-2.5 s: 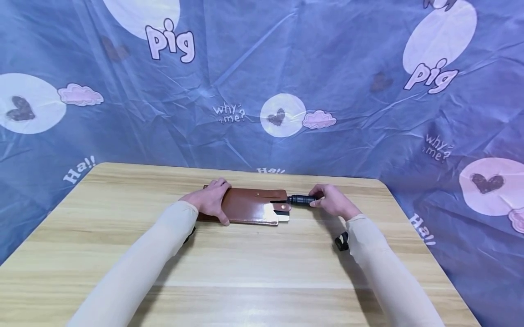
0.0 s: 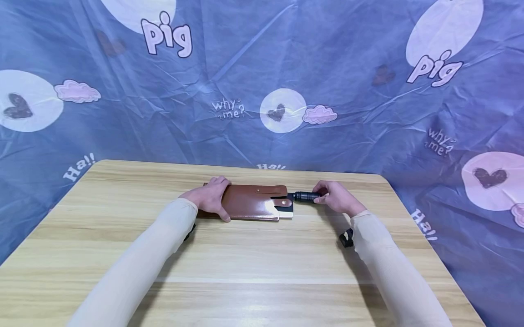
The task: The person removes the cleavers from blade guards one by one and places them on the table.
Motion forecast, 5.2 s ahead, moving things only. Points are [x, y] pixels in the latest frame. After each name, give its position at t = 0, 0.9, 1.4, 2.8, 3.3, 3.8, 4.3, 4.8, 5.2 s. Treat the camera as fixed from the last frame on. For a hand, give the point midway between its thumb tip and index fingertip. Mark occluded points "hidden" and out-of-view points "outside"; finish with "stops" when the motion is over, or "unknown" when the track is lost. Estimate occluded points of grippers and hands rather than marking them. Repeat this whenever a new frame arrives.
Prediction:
right hand: [320, 198] [321, 199] [323, 200] [328, 200] stops

